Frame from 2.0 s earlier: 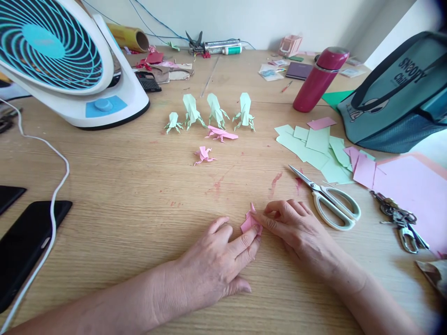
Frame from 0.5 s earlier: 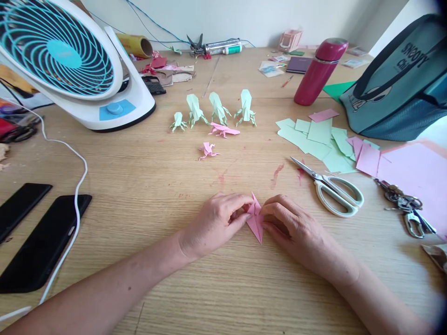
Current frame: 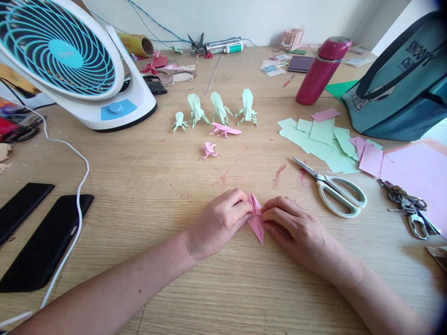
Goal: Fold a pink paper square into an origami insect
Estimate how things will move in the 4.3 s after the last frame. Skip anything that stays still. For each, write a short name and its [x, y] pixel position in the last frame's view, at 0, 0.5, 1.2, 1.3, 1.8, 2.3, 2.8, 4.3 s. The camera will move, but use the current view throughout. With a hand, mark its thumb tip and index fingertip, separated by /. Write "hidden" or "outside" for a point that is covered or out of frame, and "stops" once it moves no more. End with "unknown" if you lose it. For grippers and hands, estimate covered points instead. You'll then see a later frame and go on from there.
left hand: [251, 212]/[254, 215] [243, 227]/[256, 214] [243, 262]/[259, 210] [243, 263]/[259, 210] [244, 259]/[259, 211] [245, 258]/[264, 214] [248, 266]/[263, 214] [253, 259]/[264, 216]
right hand: [267, 222]/[260, 226] [276, 237]/[252, 224] [283, 248]/[254, 231] [282, 248]/[254, 230] [290, 254]/[256, 229] [283, 247]/[254, 232] [283, 257]/[253, 235] [278, 271]/[261, 241]

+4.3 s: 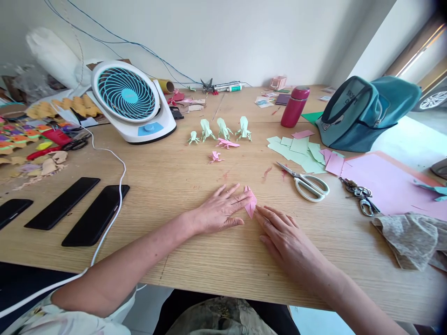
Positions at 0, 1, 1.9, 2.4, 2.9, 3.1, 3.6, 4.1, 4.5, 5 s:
partly folded pink origami paper: [250, 202] [249, 199] [243, 191] [246, 192] [243, 198] [241, 198] [236, 192] [238, 194] [247, 197] [247, 206]
left hand: [246, 227]/[254, 200] [243, 225]/[254, 201] [241, 193]/[242, 189] [245, 189]/[239, 195] [243, 190]/[237, 199] [241, 188]/[235, 198] [248, 194]/[236, 203] [246, 193]/[237, 197] [242, 199]/[250, 196] [243, 209]/[246, 210]
right hand: [263, 234]/[251, 214] [257, 236]/[243, 215] [248, 185]/[253, 190] [245, 190]/[250, 184] [242, 192]/[246, 200] [241, 191]/[244, 200] [241, 189]/[246, 203] [243, 192]/[251, 208] [245, 188]/[252, 206] [257, 208]/[251, 205]

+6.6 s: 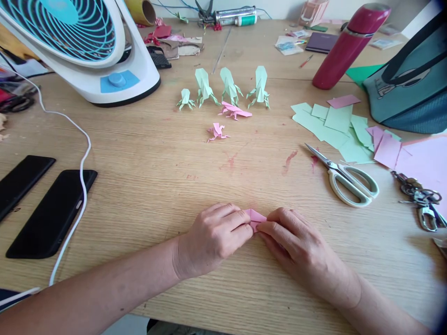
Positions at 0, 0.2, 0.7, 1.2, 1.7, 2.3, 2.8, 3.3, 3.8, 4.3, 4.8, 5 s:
left hand: [254, 230]/[253, 234] [253, 229]/[252, 234] [247, 232]/[247, 234] [251, 231]/[254, 232] [251, 229]/[253, 229] [253, 225]/[256, 230] [251, 223]/[255, 228] [253, 221]/[256, 226] [251, 220]/[255, 227] [252, 221]/[254, 228] [244, 228]/[246, 225] [245, 225]/[245, 223]
right hand: [266, 233]/[263, 241] [264, 232]/[264, 244] [265, 232]/[258, 239] [263, 234]/[259, 243] [261, 228]/[259, 239] [273, 230]/[267, 233] [273, 229]/[265, 232] [269, 225]/[268, 231] stops

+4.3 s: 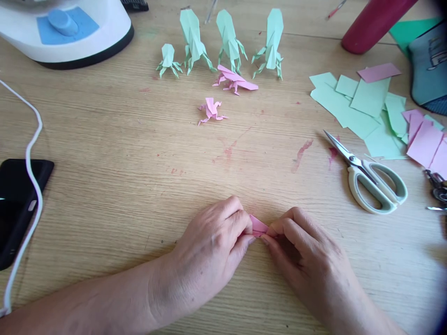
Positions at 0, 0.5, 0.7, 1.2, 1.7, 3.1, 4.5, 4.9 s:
left hand: [251, 231]/[253, 238] [241, 236]/[243, 230] [243, 232]/[243, 228] [244, 230]/[244, 230] [247, 227]/[244, 233] stops
right hand: [269, 235]/[271, 245] [270, 235]/[269, 244] [270, 235]/[270, 245] [270, 235]/[271, 247] [278, 240]/[277, 248] [295, 267]/[267, 242] [280, 261]/[257, 251] [271, 246]/[256, 244]

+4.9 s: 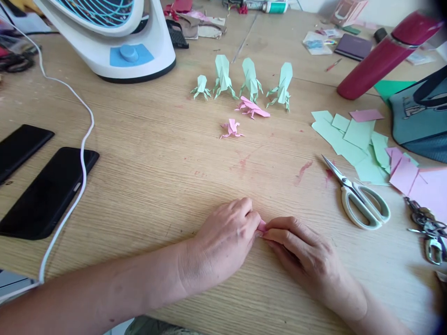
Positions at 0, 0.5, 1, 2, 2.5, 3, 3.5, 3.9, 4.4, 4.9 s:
partly folded pink origami paper: [261, 227] [259, 224] [257, 223] [255, 225] [254, 225] [259, 229] [264, 230] [292, 221] [289, 226] [294, 236]
left hand: [255, 228]/[253, 234] [245, 229]/[248, 233] [241, 233]/[245, 236] [228, 250]/[251, 230] [222, 249]/[244, 224] [244, 262]/[260, 236] [265, 232]/[260, 228] [306, 235]/[277, 228] [298, 237]/[274, 240] [309, 244]/[277, 248]
right hand: [276, 243]/[263, 241] [284, 255]/[257, 234] [281, 255]/[254, 233] [278, 254]/[252, 238] [277, 255]/[256, 242] [280, 250]/[262, 241] [279, 236]/[274, 240] [299, 232]/[294, 231] [294, 234]/[291, 235] [312, 231]/[296, 241]

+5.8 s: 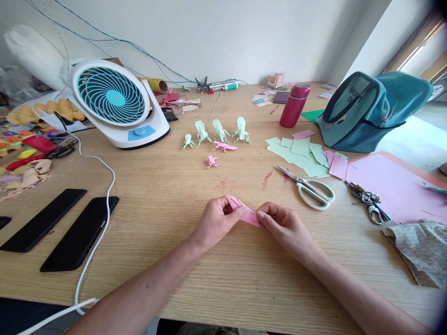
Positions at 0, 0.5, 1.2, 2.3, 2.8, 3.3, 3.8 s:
partly folded pink origami paper: [245, 212] [243, 212] [248, 220] [256, 218] [262, 228] [258, 230] [251, 225]
left hand: [248, 209]/[244, 213] [248, 210]/[242, 216] [254, 214]/[248, 222] [232, 205]/[243, 203] [247, 231]/[255, 240] [252, 231]/[252, 234] [248, 231]/[253, 230]
right hand: [257, 212]/[259, 224] [251, 217]/[256, 226] [254, 215]/[255, 219] [260, 214]/[257, 217] [260, 221]/[259, 225] [261, 230]/[256, 235] [258, 233]/[255, 239]

